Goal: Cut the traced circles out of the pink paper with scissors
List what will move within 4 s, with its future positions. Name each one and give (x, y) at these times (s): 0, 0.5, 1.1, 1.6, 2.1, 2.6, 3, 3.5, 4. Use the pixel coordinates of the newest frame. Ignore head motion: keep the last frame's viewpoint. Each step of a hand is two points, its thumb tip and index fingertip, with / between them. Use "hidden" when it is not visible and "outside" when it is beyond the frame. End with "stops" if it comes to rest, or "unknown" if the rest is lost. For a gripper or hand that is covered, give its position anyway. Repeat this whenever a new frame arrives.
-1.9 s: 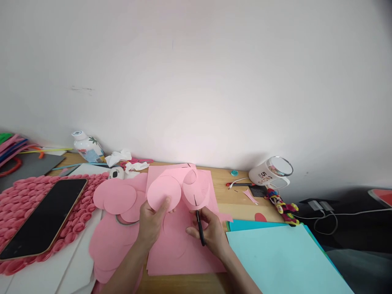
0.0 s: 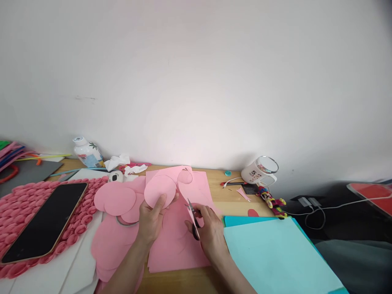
black-handled scissors: (194, 219) (210, 237) (262, 207) (245, 195) (281, 273) (186, 217) (187, 211) stops
pink paper circle: (160, 191) (162, 192) (165, 192) (167, 193) (168, 193) (161, 191) (167, 196) (172, 198) (172, 191)
large pink paper offcut: (194, 219) (220, 241) outside hidden hidden hidden hidden hidden hidden
curved pink paper strip: hidden (190, 202) (203, 210) (203, 211) (204, 210) (191, 189) (199, 189) (204, 194) (202, 195)
left hand: (170, 197)/(167, 187) (172, 200)/(170, 191) (174, 201)/(170, 187) (175, 199)/(175, 192) (175, 199)/(177, 195) (171, 197)/(169, 205) (176, 203)/(173, 216) (181, 206)/(176, 219) (180, 200)/(179, 214)
right hand: (194, 218)/(191, 211) (197, 229)/(201, 228) (259, 205)/(258, 200) (249, 195)/(245, 192) outside/(251, 278) (177, 235)/(171, 217) (179, 223)/(176, 219) (185, 219)/(184, 220) (183, 216)/(183, 214)

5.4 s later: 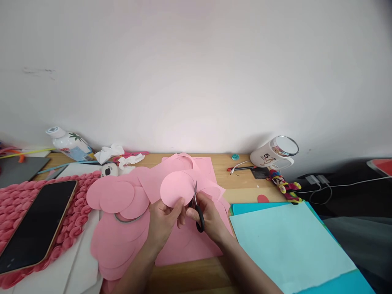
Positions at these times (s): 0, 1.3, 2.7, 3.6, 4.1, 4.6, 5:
pink paper circle: (177, 189) (176, 188) (169, 191) stops
curved pink paper strip: (211, 190) (213, 196) (212, 203) stops
left hand: (185, 202)/(183, 219) (185, 202)/(182, 218) (180, 197)/(175, 218) stops
right hand: (188, 210)/(194, 209) (186, 209)/(191, 209) (180, 215)/(185, 216) (179, 218)/(189, 217) stops

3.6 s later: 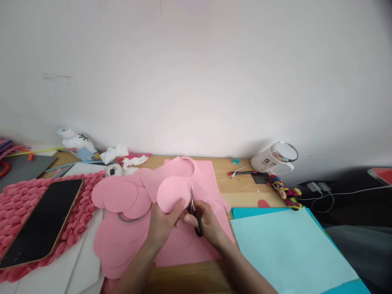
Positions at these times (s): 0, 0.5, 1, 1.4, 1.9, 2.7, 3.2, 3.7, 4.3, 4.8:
left hand: (183, 201)/(176, 223) (182, 201)/(175, 223) (183, 201)/(176, 222) (182, 200)/(176, 220) (182, 200)/(176, 219) (182, 200)/(175, 223) (182, 201)/(175, 221) (182, 202)/(175, 220) (183, 202)/(175, 219) (184, 202)/(176, 215)
right hand: (182, 218)/(191, 218) (182, 217)/(188, 220) (182, 217)/(188, 220) (183, 216)/(189, 220) (184, 214)/(187, 217) (184, 219)/(186, 216) (185, 221)/(187, 214) (186, 219)/(189, 217) (184, 226)/(194, 217) (185, 222)/(194, 217)

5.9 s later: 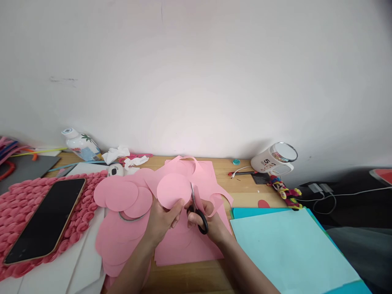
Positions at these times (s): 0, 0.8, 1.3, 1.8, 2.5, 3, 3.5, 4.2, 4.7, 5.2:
black-handled scissors: (195, 209) (194, 209) (194, 209) (194, 209) (195, 209) (195, 208) (195, 208) (195, 209) (196, 208) (205, 200)
curved pink paper strip: (215, 199) (215, 200) (216, 201) (216, 201) (217, 201) (216, 200) (215, 200) (214, 198) (213, 197) (211, 185)
left hand: (184, 201)/(175, 216) (185, 199)/(177, 217) (185, 201)/(175, 216) (185, 201)/(177, 216) (185, 201)/(175, 215) (183, 201)/(176, 218) (181, 198)/(175, 219) (182, 198)/(175, 219) (183, 198)/(179, 221) (185, 202)/(180, 222)
right hand: (187, 217)/(187, 212) (185, 219)/(188, 216) (184, 219)/(192, 217) (186, 217)/(191, 217) (186, 216)/(190, 219) (186, 216)/(188, 211) (185, 214)/(188, 212) (185, 214)/(188, 213) (186, 212)/(189, 211) (196, 200)/(195, 202)

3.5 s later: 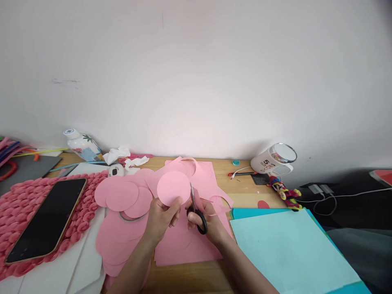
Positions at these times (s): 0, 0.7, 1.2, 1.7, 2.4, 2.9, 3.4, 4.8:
black-handled scissors: (195, 208) (195, 209) (196, 208) (205, 200) (199, 207) (196, 210) stops
pink paper circle: (174, 189) (174, 187) (176, 189) (178, 189) (175, 196) stops
curved pink paper strip: (215, 200) (214, 198) (213, 198) (210, 186) (205, 191) (203, 193) stops
left hand: (181, 198)/(175, 219) (182, 198)/(176, 219) (183, 198)/(179, 221) (185, 202)/(180, 222) (184, 202)/(182, 214) (182, 201)/(173, 218) (182, 202)/(175, 211) (181, 202)/(173, 208)
right hand: (185, 214)/(188, 212) (185, 214)/(188, 213) (186, 212)/(189, 211) (196, 201)/(195, 203) (186, 211)/(191, 211) (184, 221)/(192, 216) (184, 222)/(194, 216) (183, 219)/(189, 216)

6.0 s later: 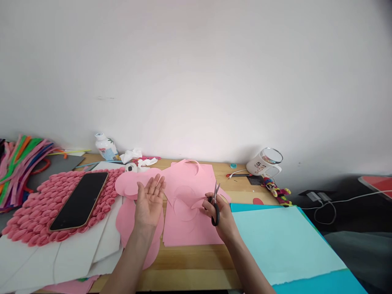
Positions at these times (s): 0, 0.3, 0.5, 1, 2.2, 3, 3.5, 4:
black-handled scissors: (214, 203) (218, 203) (220, 202) (219, 205) (213, 177) (200, 199) (193, 198) (190, 196)
pink sheet with cutouts and traced circle: (186, 180) (186, 180) (186, 180) (186, 180) hidden (174, 172) (170, 185) (166, 183)
left hand: (139, 182)/(152, 178) (170, 187)/(170, 182) (181, 200)/(184, 196) (194, 197)/(196, 203) unknown
right hand: (204, 200)/(205, 198) (208, 201)/(209, 197) (209, 201)/(212, 196) (210, 200)/(210, 195) (199, 183)/(197, 165) (193, 207)/(188, 200) (187, 205)/(190, 205) (181, 199)/(185, 196)

